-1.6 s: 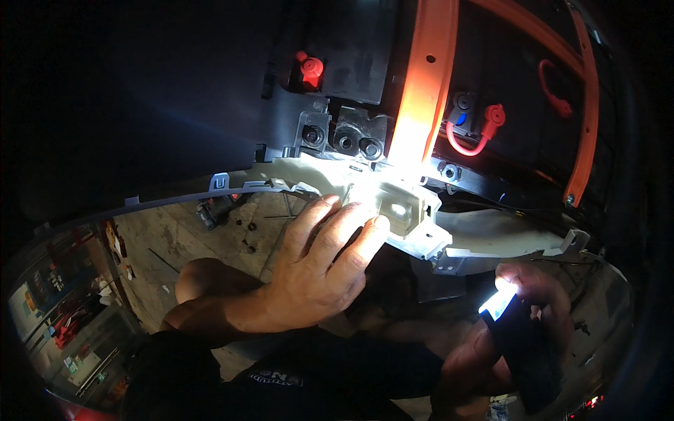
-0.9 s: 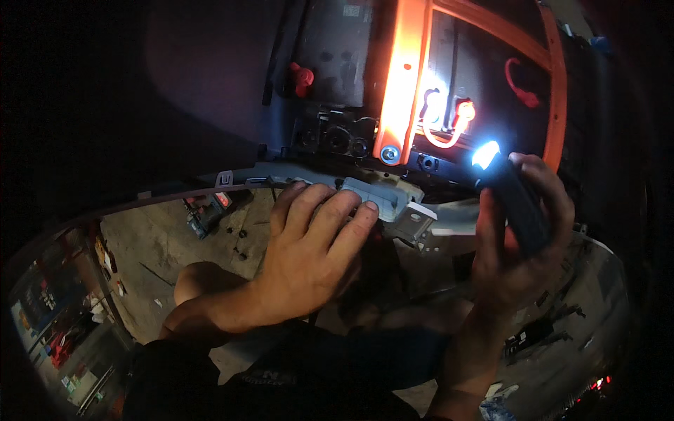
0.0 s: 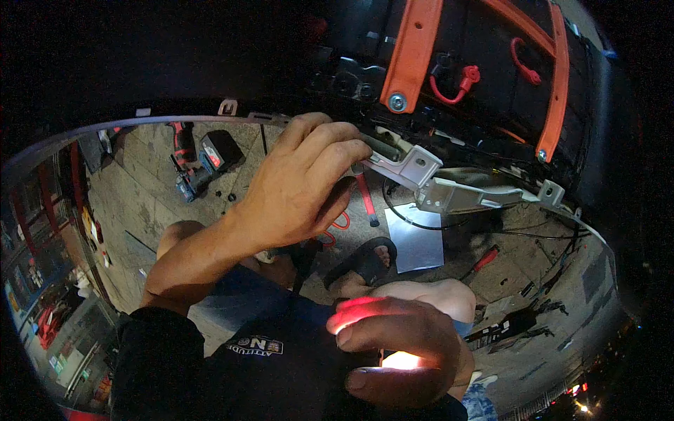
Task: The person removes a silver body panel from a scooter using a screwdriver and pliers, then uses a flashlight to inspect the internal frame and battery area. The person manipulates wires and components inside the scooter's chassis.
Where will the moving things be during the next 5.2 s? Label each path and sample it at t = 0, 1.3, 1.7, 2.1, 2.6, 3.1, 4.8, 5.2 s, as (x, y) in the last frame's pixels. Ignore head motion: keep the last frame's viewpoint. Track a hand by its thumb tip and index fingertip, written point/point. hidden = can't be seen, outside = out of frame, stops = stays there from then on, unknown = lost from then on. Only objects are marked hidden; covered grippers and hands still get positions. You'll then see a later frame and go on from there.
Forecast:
black LED flashlight: (396, 363) (332, 334) stops
silver scooter body panel: (269, 120) (270, 113) (282, 112) (303, 127) (289, 129) (310, 135) (294, 124) (290, 126)
clear-handled screwdriver: hidden hidden hidden (549, 140) (391, 129) (405, 132) (379, 132) (378, 128)
left hand: (338, 188)/(365, 148) (333, 166)/(371, 129) (341, 172)/(380, 137) (346, 194)/(366, 162) (345, 203)/(363, 158) (351, 195)/(369, 157) (342, 173)/(361, 138) (350, 165)/(354, 149)
right hand: (343, 385)/(335, 344) (273, 189)/(272, 184) (368, 236)/(359, 216) (597, 238)/(600, 152) (407, 163)/(412, 135) (410, 158)/(414, 120) (379, 155)/(393, 137) (380, 149)/(394, 135)

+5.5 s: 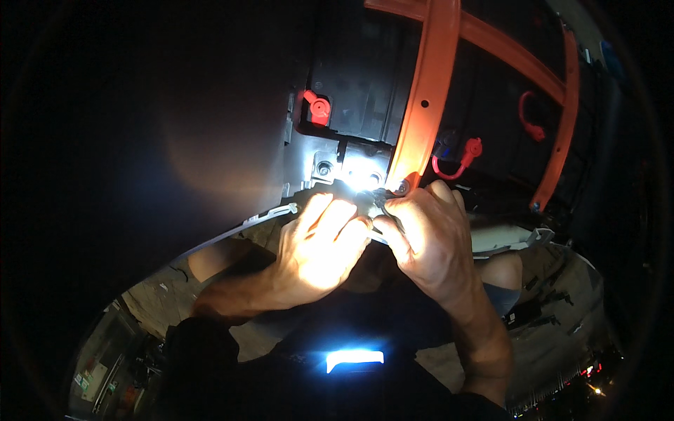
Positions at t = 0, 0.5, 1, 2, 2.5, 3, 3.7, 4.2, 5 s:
silver scooter body panel: (303, 200) (299, 201) (294, 199) (297, 200) (297, 199) (293, 200) (289, 199) (298, 200) (296, 200)
clear-handled screwdriver: (383, 201) (386, 210) (375, 203) (398, 216) (387, 211) (375, 209) (375, 214) (378, 213) (392, 208)
left hand: (362, 234)/(362, 225) (353, 236)/(357, 223) (348, 230)/(349, 221) (350, 236)/(353, 225) (348, 240)/(351, 228) (343, 234)/(348, 224) (340, 234)/(342, 222) (345, 258)/(330, 205) (358, 215)/(361, 192)
right hand: (384, 225)/(394, 212) (384, 219)/(399, 220) (370, 225)/(383, 212) (397, 218)/(404, 215) (375, 222)/(390, 211) (375, 219)/(384, 212) (372, 220)/(381, 212) (377, 219)/(384, 213) (389, 208)/(395, 206)

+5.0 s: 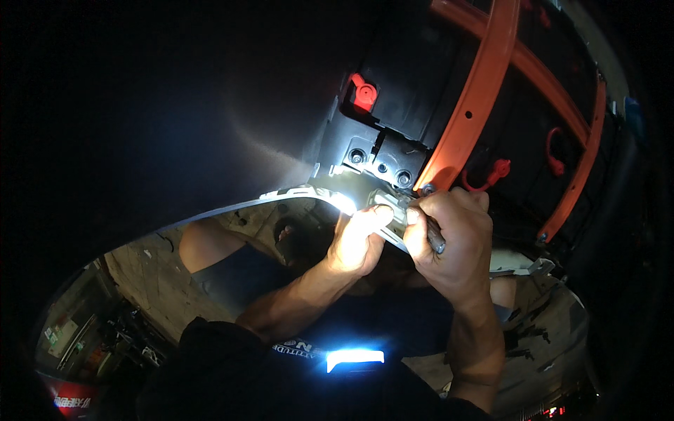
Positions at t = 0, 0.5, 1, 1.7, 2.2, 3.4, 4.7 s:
clear-handled screwdriver: (419, 216) (429, 224) (422, 225) (417, 220) (424, 224) (396, 211) (375, 182)
left hand: (379, 216)/(387, 194) (378, 215)/(387, 201) (388, 224)/(391, 203) (380, 213)/(385, 197) (382, 210)/(393, 200) (359, 205)/(367, 195) (360, 208)/(362, 190)
right hand: (417, 215)/(423, 214) (422, 224)/(422, 213) (415, 225)/(418, 215) (408, 218)/(413, 208) (418, 231)/(424, 219) (392, 211)/(392, 196) (379, 197)/(385, 186)

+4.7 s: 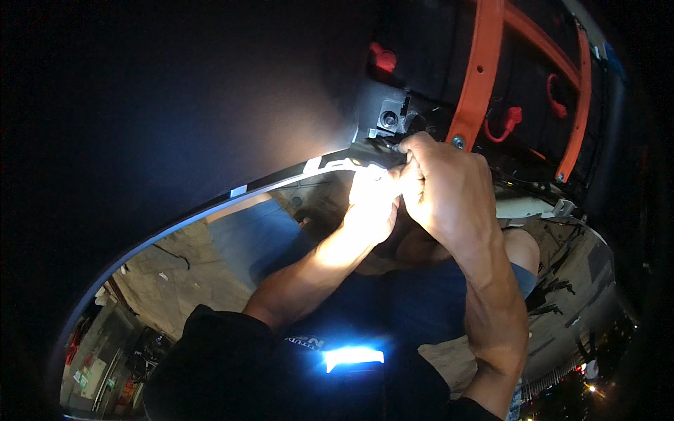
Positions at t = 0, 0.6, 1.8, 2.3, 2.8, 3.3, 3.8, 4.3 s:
silver scooter body panel: (339, 161) (329, 164) (333, 154) (329, 152) (327, 153) (326, 145) (330, 147) (331, 149)
clear-handled screwdriver: (398, 148) (397, 153) (375, 144) (363, 143) (368, 138) (382, 151) stops
left hand: (385, 179)/(384, 161) (401, 179)/(397, 170) (387, 180)/(395, 160) (384, 173)/(396, 153) (387, 169)/(398, 153) (394, 159)/(402, 149) (398, 158)/(404, 153) (401, 159)/(401, 154)
right hand: (405, 162)/(409, 151) (412, 174)/(408, 149) (388, 181)/(391, 160) (376, 178)/(382, 153) (371, 165)/(392, 165) (393, 163)/(401, 154) (391, 162)/(406, 155) (391, 157)/(404, 158)

